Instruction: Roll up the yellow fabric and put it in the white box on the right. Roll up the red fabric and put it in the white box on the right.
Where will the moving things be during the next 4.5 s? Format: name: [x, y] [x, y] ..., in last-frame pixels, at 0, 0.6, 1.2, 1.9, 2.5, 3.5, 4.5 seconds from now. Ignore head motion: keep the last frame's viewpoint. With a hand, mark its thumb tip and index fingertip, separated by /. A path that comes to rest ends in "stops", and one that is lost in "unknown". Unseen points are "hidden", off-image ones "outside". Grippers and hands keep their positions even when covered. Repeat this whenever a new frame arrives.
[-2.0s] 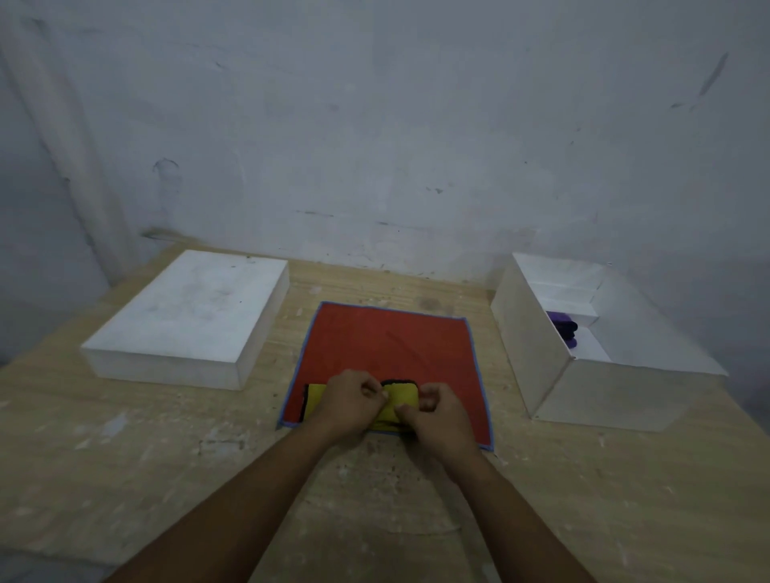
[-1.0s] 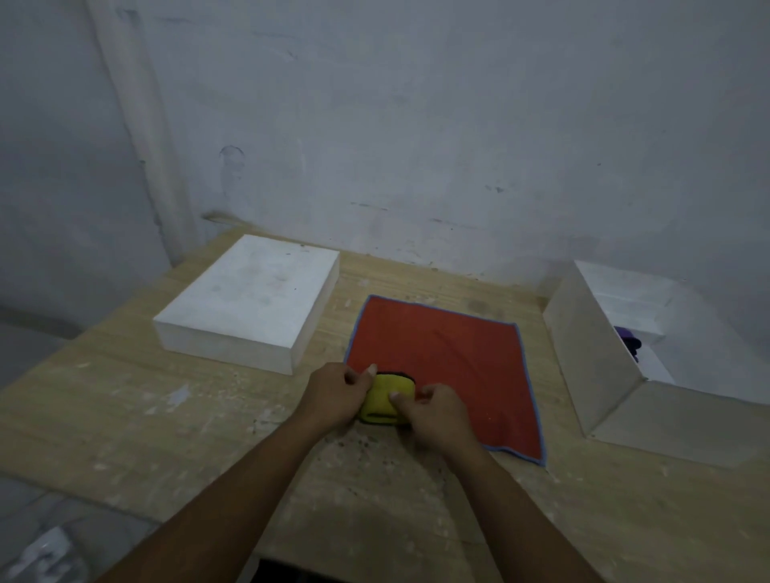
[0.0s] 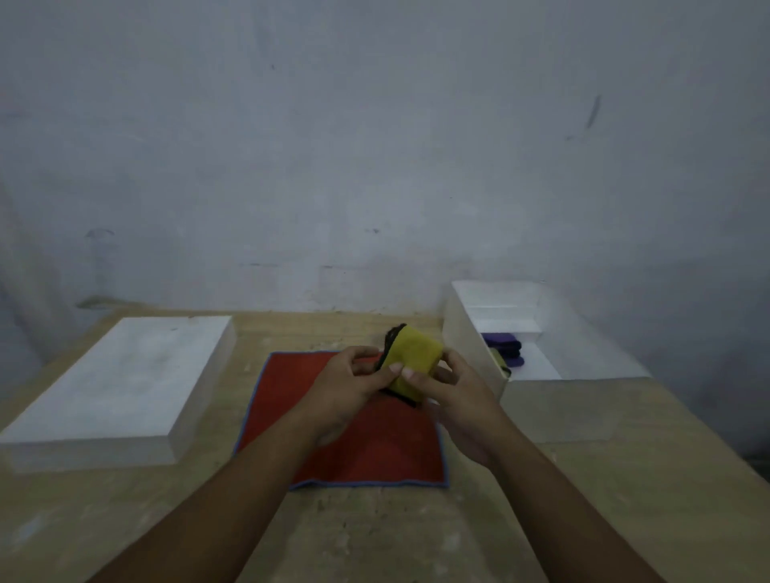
yellow cloth with black trim: [411, 358] [538, 320] [519, 363] [513, 369] stops
red cloth with blue trim: [355, 430] [355, 430] [355, 430] [355, 430] [355, 430] [339, 412] [338, 455]
left hand: [405, 372]/[385, 356] [476, 333]/[467, 335] [474, 334]/[466, 307] [479, 325]/[470, 332] [401, 350]/[394, 347] [275, 468]/[271, 482] [244, 483]/[244, 475]
right hand: [404, 371]/[409, 353] [542, 318]/[532, 303] [519, 357]/[520, 355] [519, 364]/[526, 365] [433, 311]/[437, 312] [402, 479]/[403, 482] [446, 464]/[442, 452]

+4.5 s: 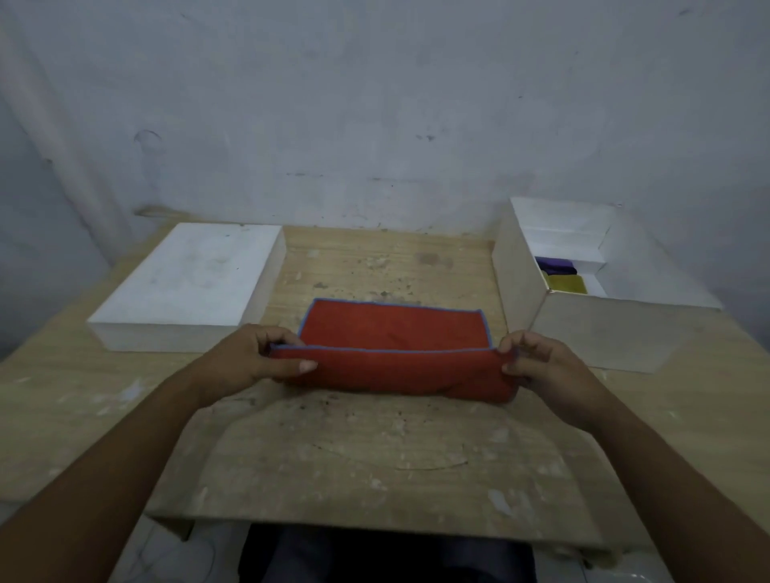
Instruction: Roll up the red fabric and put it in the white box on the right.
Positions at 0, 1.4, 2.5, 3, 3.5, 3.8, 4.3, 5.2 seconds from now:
red cloth with blue trim: [395, 353] [397, 337] [403, 376] [402, 367] [403, 369] [411, 370] [387, 363] [350, 363]
left hand: [313, 367]/[311, 361] [310, 335]/[300, 321] [301, 389]/[305, 377] [314, 336]/[312, 334] [325, 340]/[308, 334] [347, 348]/[327, 321] [438, 381]/[435, 358] [429, 342]/[417, 339]
right hand: [501, 368]/[500, 355] [475, 362]/[482, 345] [511, 409]/[512, 401] [498, 353]/[505, 345] [490, 355]/[512, 359] [479, 366]/[507, 370] [479, 358]/[494, 367] [445, 365]/[439, 341]

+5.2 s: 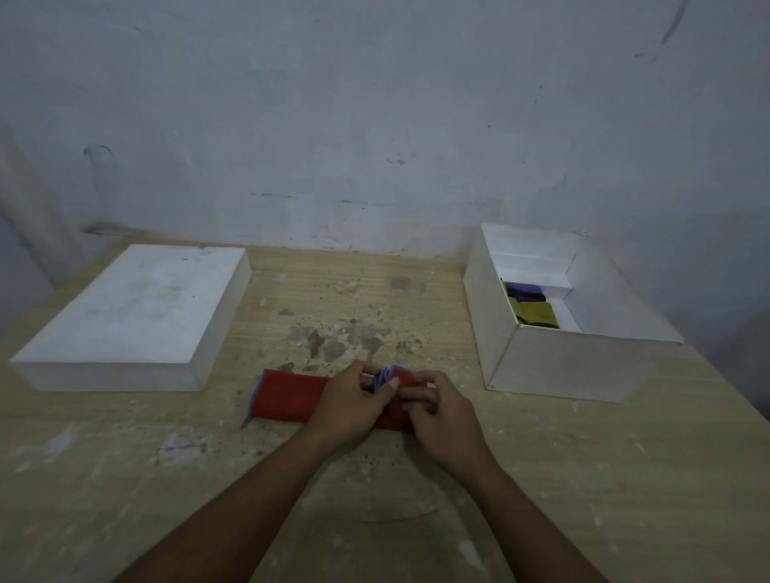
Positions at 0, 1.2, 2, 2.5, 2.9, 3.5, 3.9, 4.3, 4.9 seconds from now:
red cloth with blue trim: [315, 399] [345, 395] [333, 399] [287, 389] [268, 400] [291, 367] [406, 320] [542, 273] [561, 286]
left hand: [398, 378]/[385, 374] [336, 341]/[353, 379] [331, 390]/[317, 396] [271, 324]/[293, 382] [256, 363]/[249, 384] [272, 331]/[288, 342] [398, 303]/[403, 295] [537, 254]/[515, 269] [501, 267]/[494, 248]
right hand: [414, 403]/[408, 378] [380, 351]/[371, 358] [346, 395]/[368, 382] [306, 358]/[308, 347] [286, 379]/[299, 374] [279, 371]/[292, 353] [411, 319]/[417, 288] [557, 282]/[564, 250] [577, 283]/[585, 261]

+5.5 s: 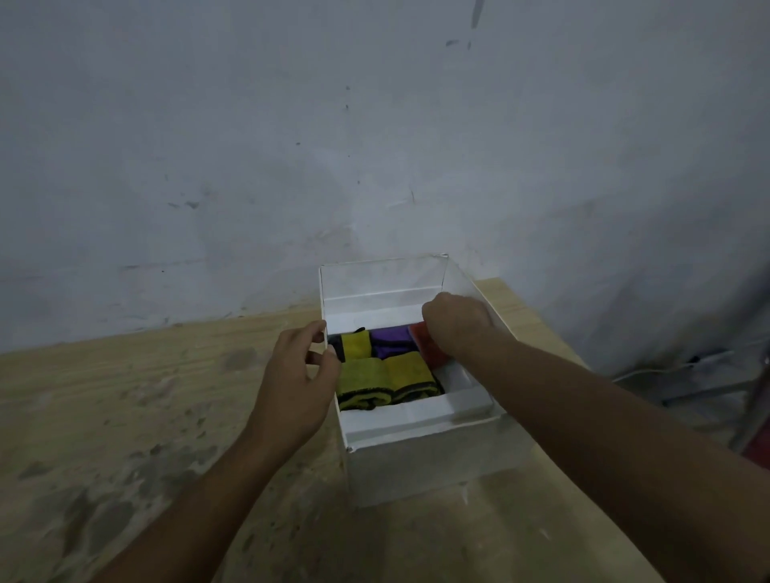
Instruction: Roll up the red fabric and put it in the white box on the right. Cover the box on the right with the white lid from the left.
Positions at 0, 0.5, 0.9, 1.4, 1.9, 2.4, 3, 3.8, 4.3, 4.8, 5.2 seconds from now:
white box lid: outside outside outside outside outside outside [22, 352] [387, 270] [412, 291] [421, 298] [422, 302]
left hand: [328, 343]/[324, 312] [332, 343]/[326, 310] [286, 355]/[283, 343] outside outside outside outside [280, 360]/[305, 356] [370, 353]/[356, 339] [383, 361]/[376, 361] [373, 363]/[374, 369]
right hand: [444, 314]/[437, 311] [438, 341]/[440, 336] [416, 306]/[412, 310] outside/[40, 484] outside outside outside [521, 293]/[490, 276] [537, 318]/[510, 309] [545, 328]/[518, 311] [543, 329]/[521, 314]

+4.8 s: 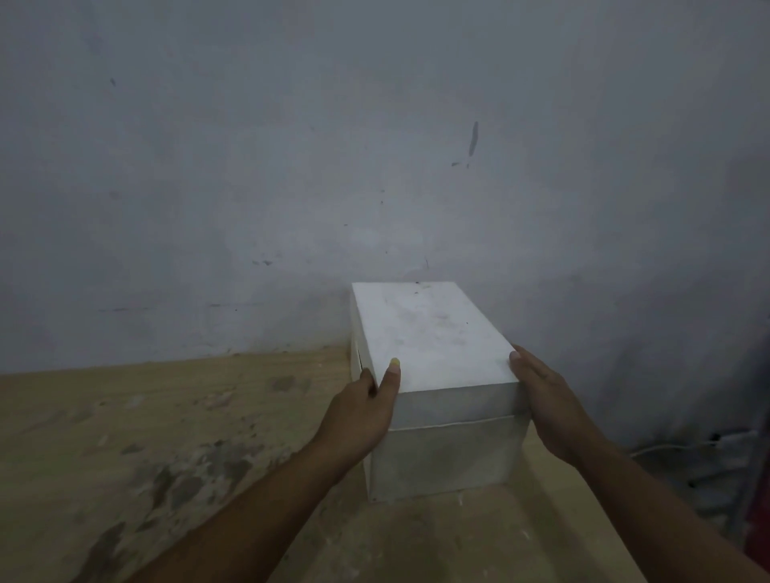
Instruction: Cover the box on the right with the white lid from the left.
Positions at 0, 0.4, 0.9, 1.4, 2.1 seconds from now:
white box lid: [431, 343] [432, 346] [425, 364] [303, 371] [179, 368]
deep white box: [443, 452] [443, 452] [435, 452] [292, 475] [149, 467]
left hand: [398, 357]/[393, 370] [392, 361]/[391, 376] [380, 390]/[365, 370] [234, 403]/[234, 382] [94, 408]/[101, 384]
right hand: [513, 353]/[497, 343] [508, 351]/[499, 346] [501, 381]/[500, 368] [382, 390]/[388, 372] [259, 381]/[278, 362]

